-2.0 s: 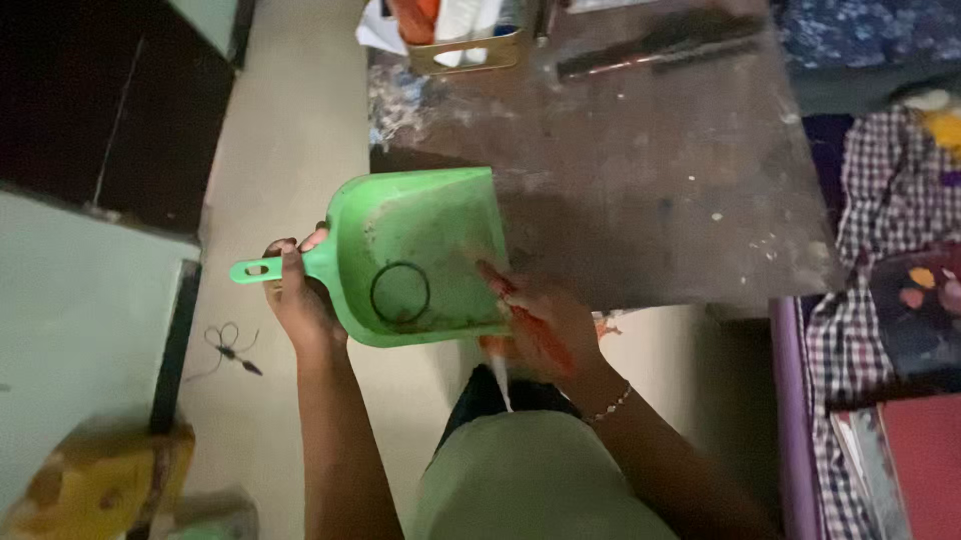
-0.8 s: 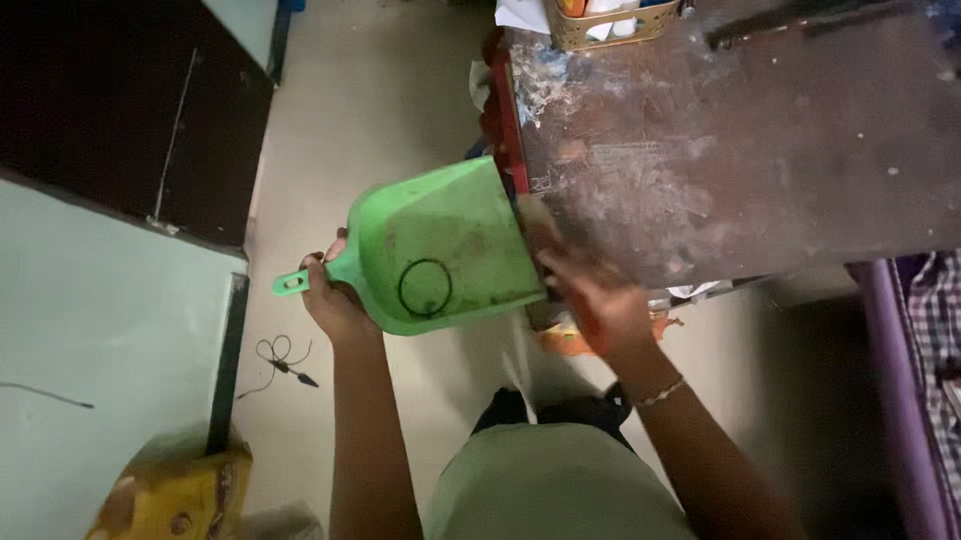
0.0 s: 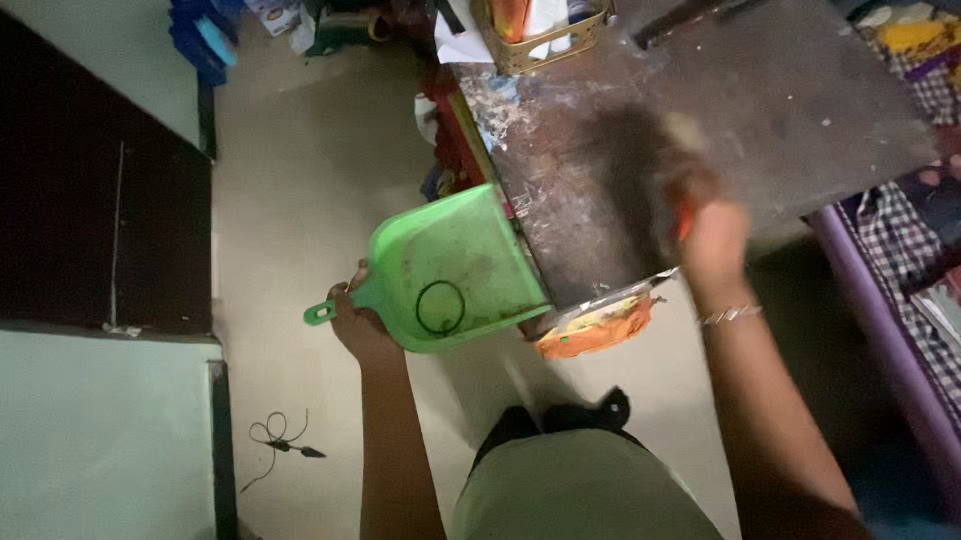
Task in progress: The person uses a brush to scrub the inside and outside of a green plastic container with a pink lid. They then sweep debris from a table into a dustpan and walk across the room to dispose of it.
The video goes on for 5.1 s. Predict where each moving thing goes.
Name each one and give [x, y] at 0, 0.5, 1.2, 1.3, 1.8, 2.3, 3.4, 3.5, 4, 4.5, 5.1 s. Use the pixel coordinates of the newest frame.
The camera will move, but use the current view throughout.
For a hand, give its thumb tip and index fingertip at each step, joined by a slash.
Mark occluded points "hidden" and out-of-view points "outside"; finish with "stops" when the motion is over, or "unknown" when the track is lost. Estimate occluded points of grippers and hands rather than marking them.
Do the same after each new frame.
green plastic dustpan: [451, 270] [435, 264] [437, 265] [437, 265] [434, 270] [423, 260] [483, 269] [497, 279] [576, 346] outside outside
orange-handled paintbrush: [686, 180] [618, 188] [514, 228] [533, 221] [589, 278] [542, 297] [603, 364] [604, 380] [604, 510] outside outside
left hand: [337, 284]/[346, 281] [332, 284]/[329, 281] [333, 273]/[340, 271] [331, 277]/[340, 274] [322, 288]/[335, 293] [309, 303]/[321, 292] [367, 245]/[378, 245] [376, 248]/[386, 257] [500, 246]/[507, 254] [642, 425]/[650, 441] outside
right hand: [684, 202]/[678, 184] [631, 217]/[630, 205] [526, 234]/[525, 224] [535, 227]/[521, 207] [577, 305]/[572, 283] [538, 304]/[525, 274] [588, 368]/[590, 341] [590, 389]/[589, 358] [588, 496]/[606, 482] outside outside

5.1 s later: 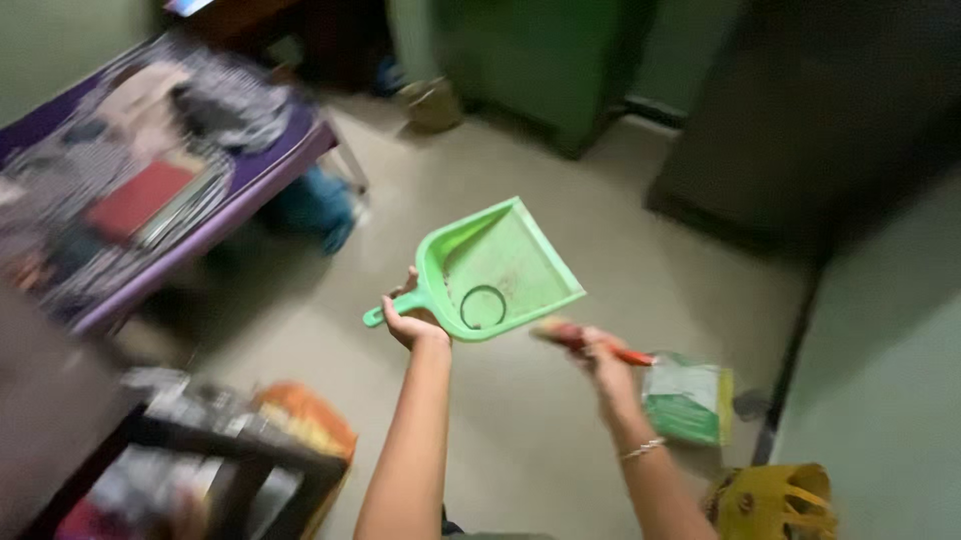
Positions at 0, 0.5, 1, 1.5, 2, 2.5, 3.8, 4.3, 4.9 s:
green plastic dustpan: [488, 274] [586, 211] [632, 215] [584, 280] [577, 286] stops
orange-handled paintbrush: [592, 343] [612, 276] [653, 281] [607, 316] [610, 303] [597, 303] hidden hidden hidden
left hand: [385, 299]/[398, 289] [497, 227]/[508, 217] [545, 241]/[548, 247] [541, 323]/[545, 311] [556, 324]/[558, 317] [566, 311]/[564, 306] outside outside unknown
right hand: [591, 332]/[582, 333] [602, 274]/[594, 284] [641, 288]/[633, 292] [593, 321]/[590, 329] [603, 313]/[614, 312] [595, 320]/[589, 315] outside unknown

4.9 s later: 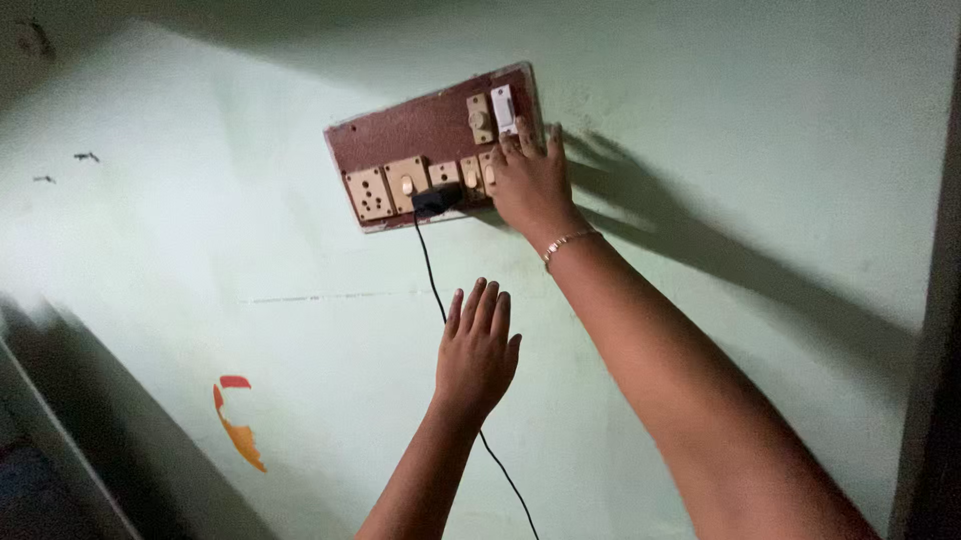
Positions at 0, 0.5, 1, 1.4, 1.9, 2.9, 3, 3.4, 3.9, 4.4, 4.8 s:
left hand: [516, 336]/[501, 292] [411, 499]/[397, 473] outside unknown
right hand: [496, 184]/[496, 150] [407, 419]/[413, 414] outside unknown

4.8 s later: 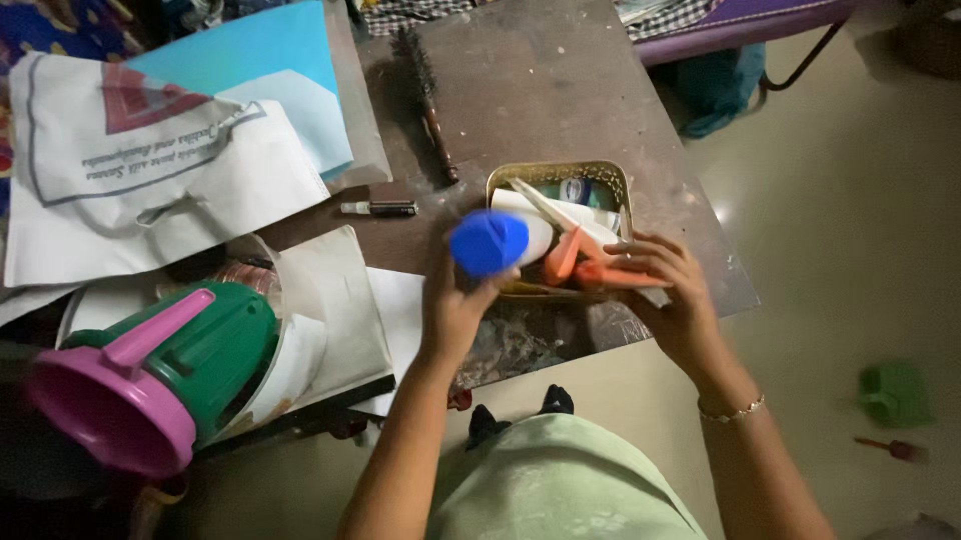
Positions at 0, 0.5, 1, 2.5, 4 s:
white bottle with blue cap: [500, 241] [543, 206] [394, 189] [411, 213] [411, 213]
long orange tube: [619, 278] [734, 212] [725, 162] [548, 166] [548, 166]
short orange tube with white cap: [563, 256] [563, 256] [563, 256] [552, 301] [546, 111]
white tube: [566, 219] [566, 219] [566, 219] [566, 219] [540, 226]
left hand: [517, 274]/[481, 225] [537, 255]/[517, 202] [426, 230]/[375, 209] [485, 277]/[493, 250] [471, 225]/[456, 190]
right hand: [608, 295]/[605, 262] [735, 224]/[749, 200] [723, 161]/[750, 133] [581, 337]/[523, 277] [546, 268]/[554, 240]

